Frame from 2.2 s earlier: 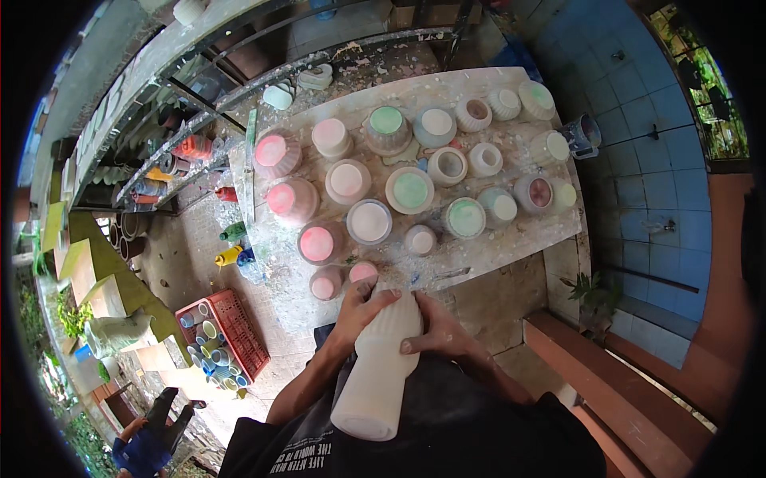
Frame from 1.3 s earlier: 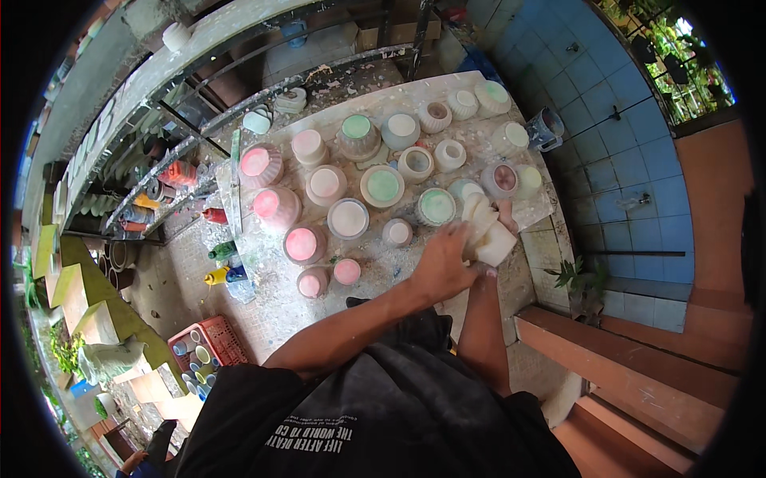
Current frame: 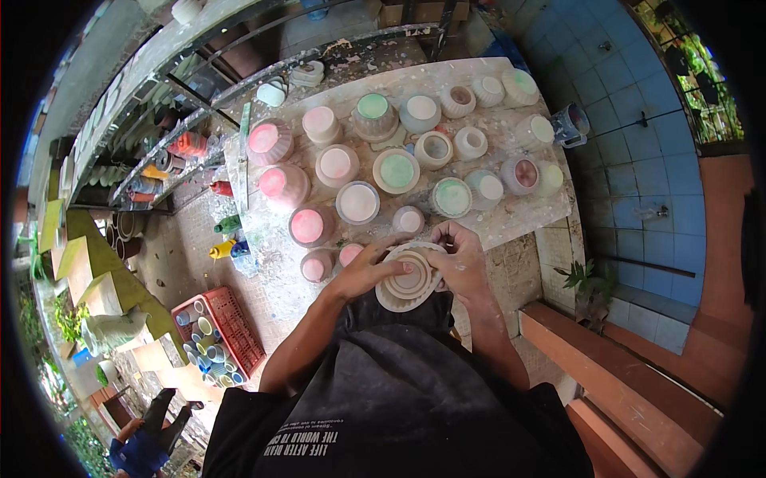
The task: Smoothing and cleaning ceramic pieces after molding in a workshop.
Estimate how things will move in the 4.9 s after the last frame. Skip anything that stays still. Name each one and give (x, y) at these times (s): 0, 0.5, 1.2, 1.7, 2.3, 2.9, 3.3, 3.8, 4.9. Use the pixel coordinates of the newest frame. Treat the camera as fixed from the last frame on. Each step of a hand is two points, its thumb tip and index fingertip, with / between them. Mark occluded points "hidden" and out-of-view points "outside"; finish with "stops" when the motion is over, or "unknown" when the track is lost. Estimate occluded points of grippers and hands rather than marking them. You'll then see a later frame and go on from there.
translucent white silicone mold with ringed base: (407, 276) (421, 257) (504, 127) stops
ribbed white silicone mold: (487, 91) (487, 91) (487, 91) (487, 91) (487, 91) (487, 91) (487, 91) (487, 91) (501, 119)
left hand: (406, 269)/(409, 233) (415, 246)/(412, 236) (321, 292)/(327, 287) (327, 292)/(333, 288) (321, 286)/(329, 279) (311, 290)/(318, 284) (323, 270)/(330, 265) (316, 272)/(324, 267) (318, 257)/(327, 245)
right hand: (430, 255)/(433, 242) (419, 283)/(424, 225) (502, 130)/(521, 117) (501, 129)/(515, 109) (495, 109)/(496, 83) (514, 171)/(513, 151) (503, 206)/(504, 177) (523, 139)/(526, 120) (505, 145)/(509, 100)

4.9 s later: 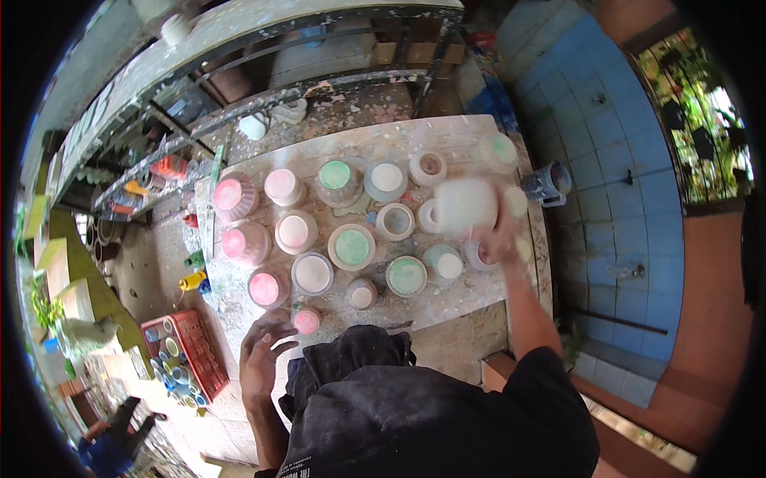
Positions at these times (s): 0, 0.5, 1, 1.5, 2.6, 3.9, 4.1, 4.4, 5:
ribbed white silicone mold: (464, 206) (310, 383) (238, 410) (232, 425) (253, 422) (274, 417) stops
left hand: (267, 333)/(277, 320) (288, 380)/(321, 340) (243, 421)/(239, 373) (247, 439)/(230, 399) (265, 436)/(253, 395) (275, 425)/(269, 393) (276, 420)/(270, 391) (277, 418)/(271, 389) (283, 415)/(273, 388)
right hand: (464, 235)/(479, 180) (321, 404)/(322, 355) (267, 418)/(253, 391) (270, 433)/(253, 411) (288, 428)/(275, 412) (366, 361)/(359, 377) (354, 358)/(355, 371) (330, 370)/(342, 376) (297, 415)/(291, 400)

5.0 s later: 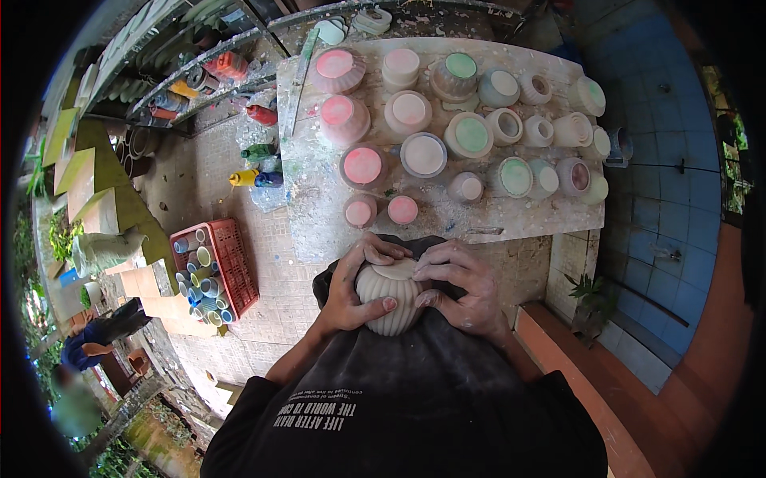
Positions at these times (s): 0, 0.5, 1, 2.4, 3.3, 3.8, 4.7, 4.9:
left hand: (397, 302)/(385, 267) (394, 300)/(383, 267) (385, 298)/(376, 264) (394, 297)/(378, 266) (390, 286)/(387, 263) (375, 283)/(374, 259) (386, 282)/(384, 258) (395, 281)/(383, 261)
right hand: (417, 302)/(420, 276) (412, 308)/(419, 278) (403, 308)/(409, 266) (416, 290)/(413, 266) (418, 278)/(404, 254) (407, 280)/(392, 251) (405, 280)/(401, 251) (403, 287)/(405, 253)

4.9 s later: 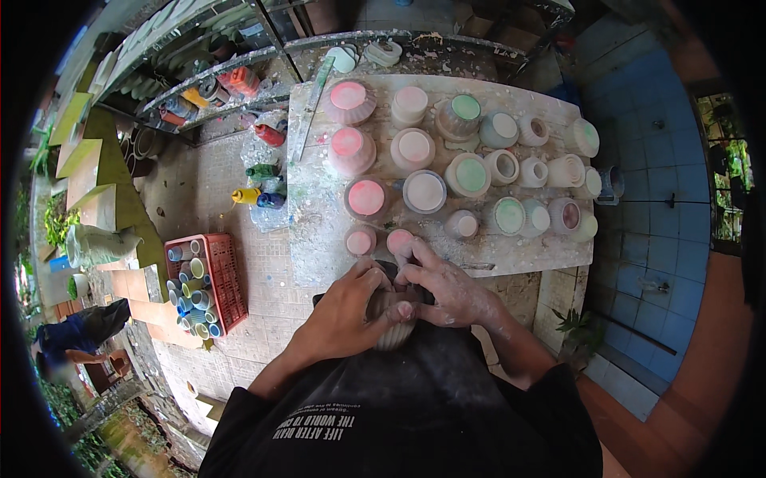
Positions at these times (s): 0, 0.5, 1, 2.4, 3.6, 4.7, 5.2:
ribbed white silicone mold: (393, 319) (387, 313) (392, 317) (408, 329) (413, 327) stops
left hand: (395, 309)/(385, 289) (380, 306)/(376, 289) (385, 307)/(383, 292) (378, 303)/(377, 306) (382, 297)/(383, 301) (389, 284)/(389, 294) (383, 284)/(382, 295)
right hand: (402, 315)/(405, 283) (411, 315)/(413, 284) (406, 320)/(407, 292) (427, 340)/(441, 305) (432, 328)/(452, 307) (431, 299)/(448, 301) (433, 293)/(452, 305)

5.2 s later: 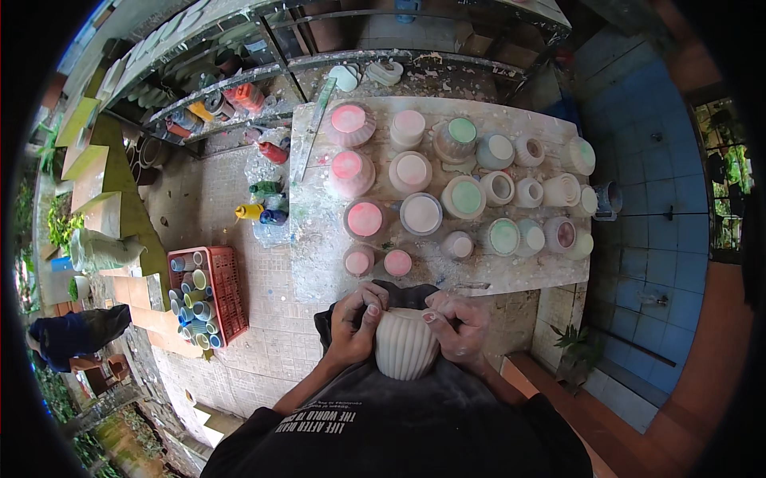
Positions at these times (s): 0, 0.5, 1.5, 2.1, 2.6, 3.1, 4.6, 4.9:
ribbed white silicone mold: (406, 344) (410, 348) (402, 367) (399, 344) (417, 316) (426, 330) (241, 370) (220, 324)
ribbed white cast pot: hidden hidden (403, 338) (392, 310) (374, 289) (387, 339) (226, 421) (189, 384)
left hand: (377, 305)/(377, 315) (378, 307)/(379, 317) (363, 342)/(359, 357) (363, 289)/(388, 265) (376, 272)/(387, 261) (381, 310)/(396, 313) (231, 421)/(216, 415) (194, 383)/(182, 381)
right hand: (424, 314)/(442, 325) (438, 310)/(455, 330) (438, 361)/(450, 366) (426, 322)/(442, 333) (446, 281)/(444, 300) (432, 352)/(419, 330) (224, 359)/(238, 364) (204, 308)/(215, 315)

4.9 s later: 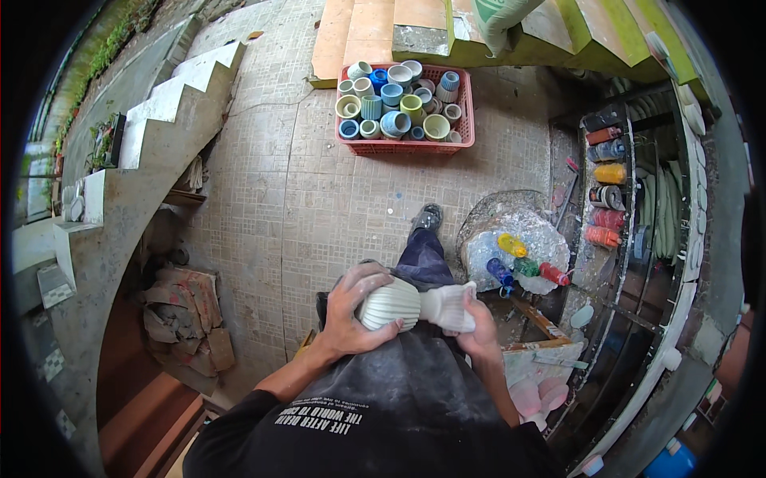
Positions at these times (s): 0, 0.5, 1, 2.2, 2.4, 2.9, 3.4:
ribbed white silicone mold: (449, 307) (453, 162) (437, 130) (454, 192) stops
ribbed white cast pot: (389, 306) (433, 200) (435, 146) (453, 130) stops
left hand: (393, 320)/(385, 278) (410, 179)/(424, 158) (426, 142)/(439, 144) (439, 193)/(456, 196) (438, 192)/(455, 196) stops
right hand: (473, 290)/(456, 290) (480, 151)/(472, 155) (441, 157)/(431, 120) (457, 138)/(456, 121) (459, 143)/(456, 128) (458, 151)/(458, 134) (458, 144)/(459, 129)

